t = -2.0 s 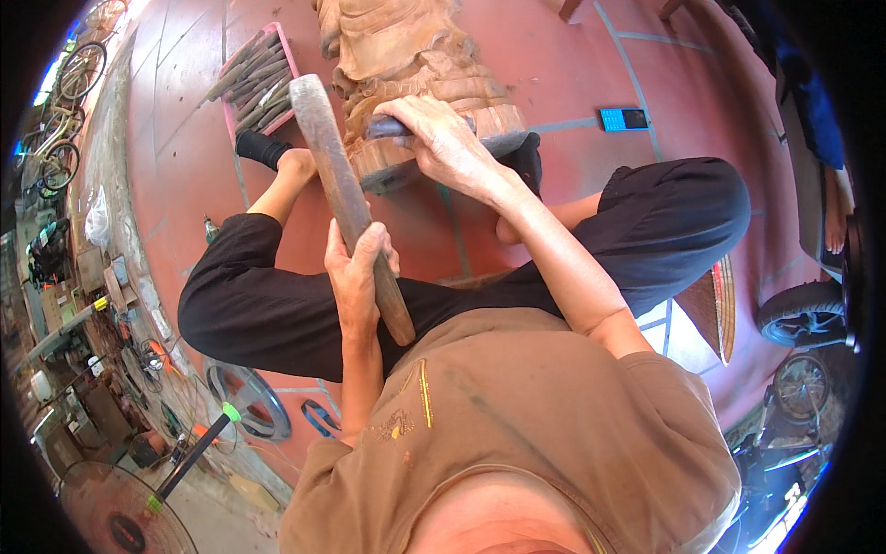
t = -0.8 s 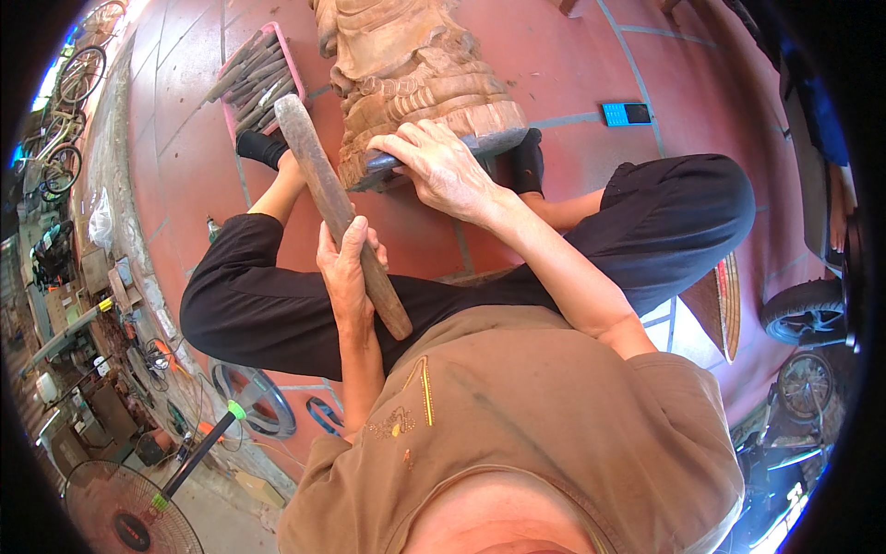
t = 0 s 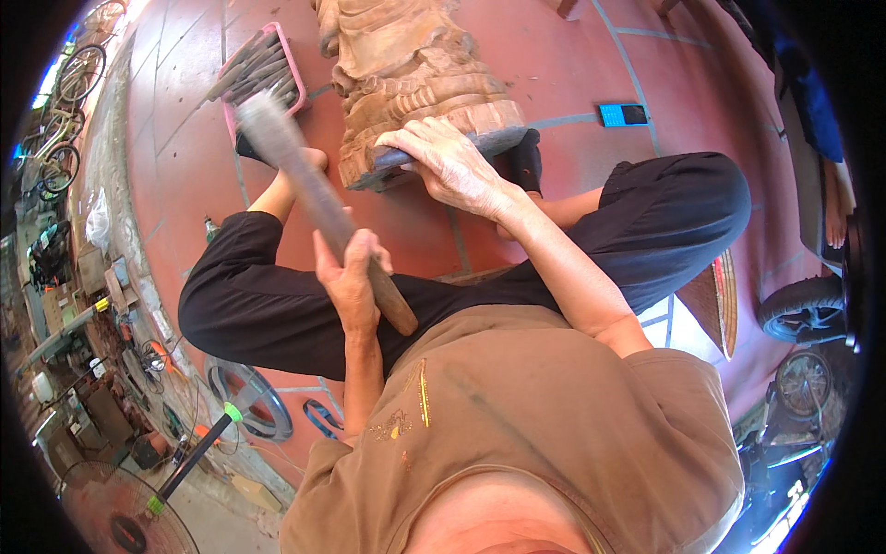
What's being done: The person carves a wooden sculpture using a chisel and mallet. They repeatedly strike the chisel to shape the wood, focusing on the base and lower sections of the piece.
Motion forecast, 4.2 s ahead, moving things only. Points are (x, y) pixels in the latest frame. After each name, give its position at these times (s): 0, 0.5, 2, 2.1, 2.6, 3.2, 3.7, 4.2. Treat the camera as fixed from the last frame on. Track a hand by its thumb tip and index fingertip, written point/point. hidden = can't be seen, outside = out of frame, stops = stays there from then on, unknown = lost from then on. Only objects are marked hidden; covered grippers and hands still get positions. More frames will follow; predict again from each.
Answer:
long wooden mallet stick: (327, 212) (362, 203) (349, 208) (351, 207) (353, 209) (363, 174) (543, 87) (546, 45)
dark-handled chisel: (408, 154) (405, 156) (565, 105) (549, 110) (540, 112) (535, 110) (558, 109) (536, 109)
left hand: (371, 229)/(357, 212) (379, 231)/(369, 210) (370, 212)/(369, 202) (372, 210)/(370, 201) (375, 214)/(373, 204) (394, 198)/(380, 183) (548, 121)/(522, 55) (540, 109)/(515, 40)
right hand: (409, 164)/(381, 140) (412, 167)/(384, 145) (569, 95)/(584, 81) (552, 101)/(570, 86) (523, 111)/(551, 91) (511, 112)/(532, 90) (516, 111)/(532, 95) (508, 107)/(519, 94)

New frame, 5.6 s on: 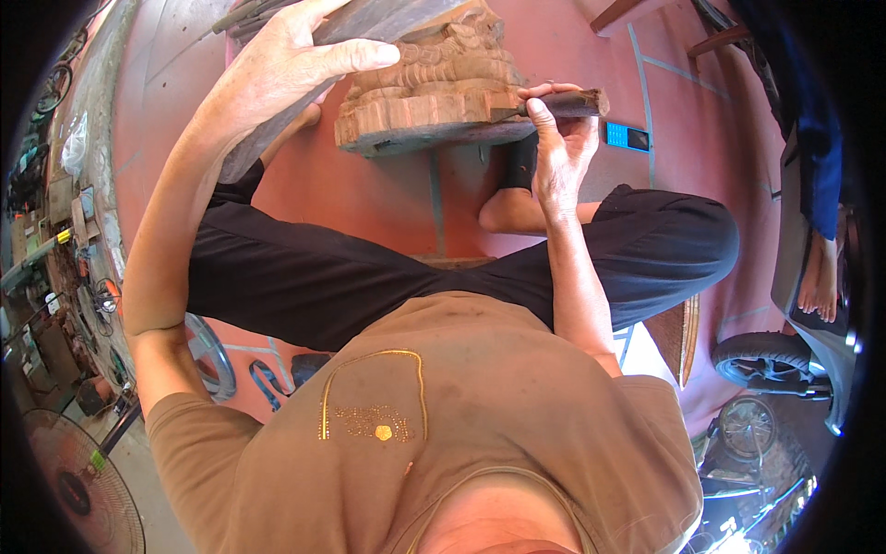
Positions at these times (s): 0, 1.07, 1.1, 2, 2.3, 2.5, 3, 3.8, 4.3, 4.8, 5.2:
long wooden mallet stick: (349, 30) (452, 17) (459, 17) (517, 56) (472, 3) (479, 1) (545, 27) (485, 18) outside (335, 96) (362, 154)
dark-handled chisel: (551, 105) (546, 104) (544, 104) (540, 101) (545, 101) (557, 102) (548, 93) (547, 91) (517, 111) (539, 94) (413, 133)
left hand: (399, 60)/(399, 0) (507, 77)/outside (508, 75)/outside (492, 97)/(531, 26) (494, 58)/outside (506, 52)/outside (565, 87)/outside (502, 63)/outside (469, 49)/outside (352, 110)/(350, 88) (381, 156)/(377, 140)
right hand: (529, 99)/(553, 86) (518, 102)/(539, 88) (514, 102)/(536, 87) (514, 95)/(532, 83) (537, 90)/(553, 84) (544, 93)/(561, 86) (526, 84)/(545, 75) (538, 81)/(554, 77) (508, 101)/(520, 90) (518, 88)/(540, 73) (421, 143)/(409, 115)

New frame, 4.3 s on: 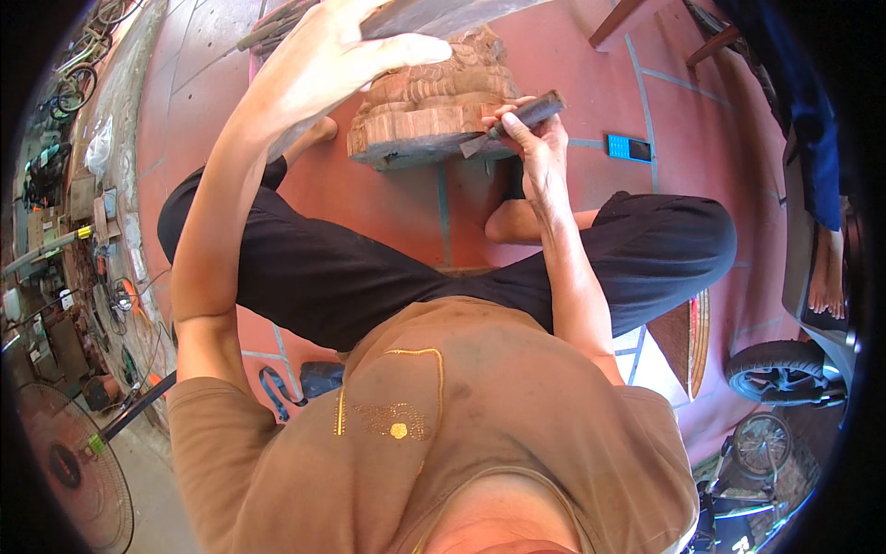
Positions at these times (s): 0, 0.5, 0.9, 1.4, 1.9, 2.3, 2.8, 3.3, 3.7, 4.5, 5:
long wooden mallet stick: (388, 19) (344, 105) (370, 162) (368, 164) (367, 164) (362, 166) (354, 166) (354, 173) (335, 169) (349, 170) (356, 162)
dark-handled chisel: (514, 122) (531, 103) (416, 142) (408, 141) (407, 131) (409, 126) (415, 114) (413, 117) (419, 136) (417, 130) (416, 121)
left hand: (446, 56)/outside (357, 117)/(358, 100) (386, 162)/(384, 150) (384, 171)/(379, 156) (384, 174)/(376, 157) (379, 176)/(372, 162) (377, 192)/(356, 160) (376, 196)/(363, 169) (350, 179)/(343, 160) (369, 184)/(356, 162) (379, 193)/(354, 161)
right hand: (504, 113)/(516, 103) (511, 99)/(531, 84) (424, 152)/(412, 125) (412, 151)/(399, 122) (417, 139)/(400, 111) (417, 135)/(402, 107) (414, 128)/(404, 97) (418, 129)/(405, 99) (415, 147)/(403, 121) (414, 143)/(404, 108) (417, 134)/(405, 103)

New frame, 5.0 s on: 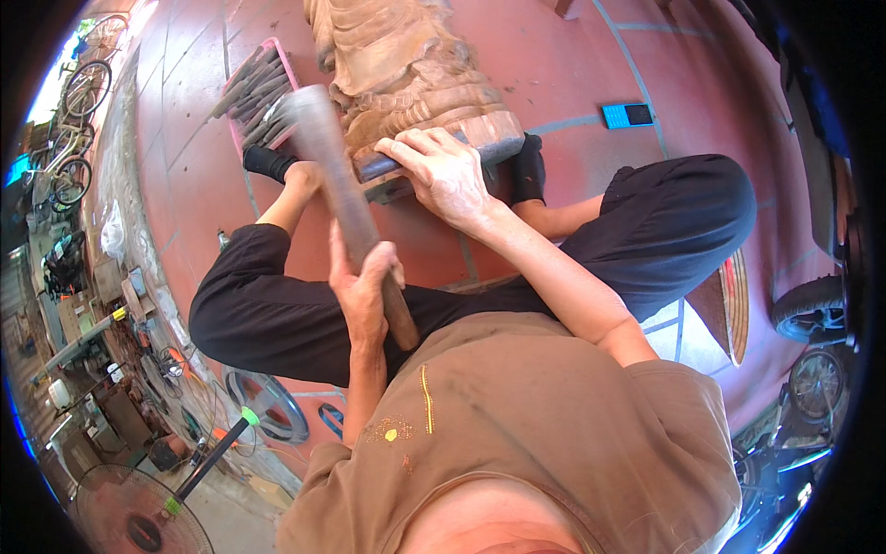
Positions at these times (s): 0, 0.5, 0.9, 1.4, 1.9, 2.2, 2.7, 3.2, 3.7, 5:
long wooden mallet stick: (352, 216) (353, 223) (351, 221) (315, 236) (319, 233) (322, 235) (336, 229) (344, 227) (350, 187) (429, 59)
dark-handled chisel: (399, 158) (402, 152) (401, 155) (403, 170) (404, 167) (464, 82) (528, 97) (518, 97) stops
left hand: (381, 242)/(351, 213) (376, 248)/(349, 212) (379, 249)/(351, 209) (344, 246)/(340, 230) (347, 242)/(341, 227) (350, 243)/(344, 228) (364, 236)/(358, 223) (371, 234)/(366, 221) (381, 217)/(363, 194) (444, 100)/(464, 17)
right hand: (404, 170)/(382, 144) (410, 162)/(385, 137) (408, 162)/(387, 140) (411, 173)/(381, 158) (408, 174)/(379, 157) (447, 93)/(457, 53) (517, 84)/(528, 73) (500, 88)/(518, 77) (494, 93)/(512, 82) (495, 96)/(513, 86)

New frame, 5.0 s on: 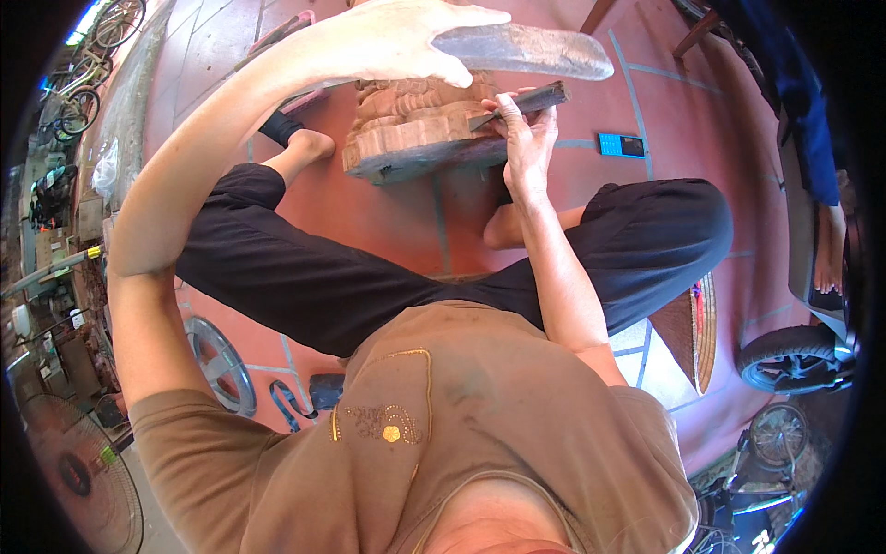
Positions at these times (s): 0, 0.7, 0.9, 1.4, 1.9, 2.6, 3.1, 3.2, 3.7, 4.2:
long wooden mallet stick: (454, 44) (460, 35) (450, 51) (453, 44) (294, 102) (350, 164) (366, 163) (363, 163) stops
dark-handled chisel: (519, 105) (520, 94) (515, 98) (535, 100) (493, 63) (447, 62) (428, 85) (428, 86) (423, 99) (424, 98)
left hand: (459, 79)/(491, 18) (476, 76)/(498, 4) (456, 85)/(487, 20) (458, 79)/(481, 21) (327, 45)/(347, 40) (375, 182)/(359, 175) (390, 181)/(378, 174) (389, 181)/(377, 173) (384, 185)/(371, 177) (385, 186)/(371, 177)
right hand: (501, 97)/(519, 92) (495, 89)/(515, 80) (496, 89)/(514, 81) (523, 87)/(537, 86) (474, 68)/(486, 54) (434, 79)/(427, 59) (423, 104)/(420, 81) (425, 108)/(418, 84) (425, 121)/(408, 90) (427, 123)/(411, 88)

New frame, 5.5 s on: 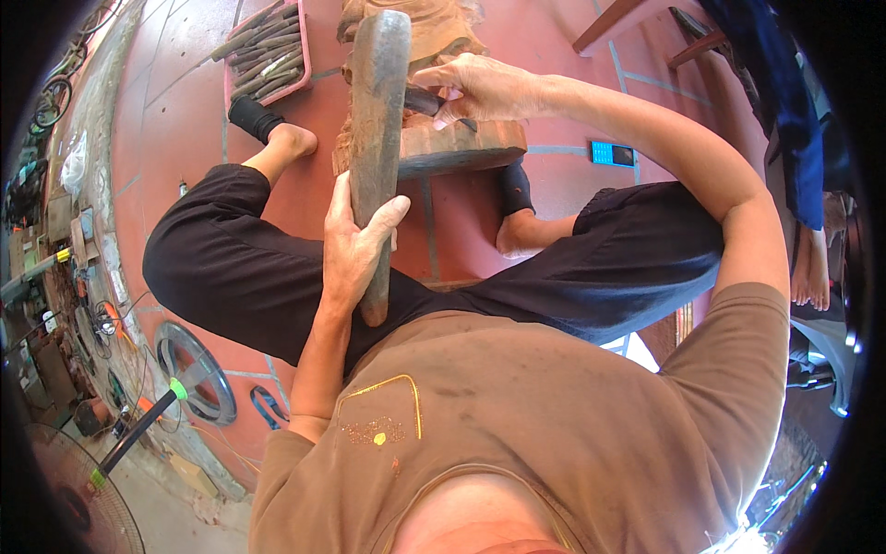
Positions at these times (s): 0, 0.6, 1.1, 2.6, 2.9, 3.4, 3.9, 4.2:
long wooden mallet stick: (374, 173) (331, 161) (319, 169) (336, 185) (337, 184) (344, 181) (294, 151) (222, 86)
dark-handled chisel: (433, 105) (429, 107) (425, 109) (409, 137) (406, 121) (458, 62) (542, 66) (539, 97)
left hand: (401, 196)/(382, 179) (366, 186)/(351, 174) (357, 182)/(343, 179) (358, 189)/(353, 190) (359, 185)/(354, 187) (366, 184)/(359, 186) (318, 175)/(309, 141) outside
right hand: (431, 128)/(414, 91) (428, 129)/(425, 98) (425, 132)/(419, 101) (421, 151)/(404, 130) (420, 139)/(404, 118) (444, 75)/(438, 45) (515, 50)/(525, 54) (539, 89)/(543, 87)

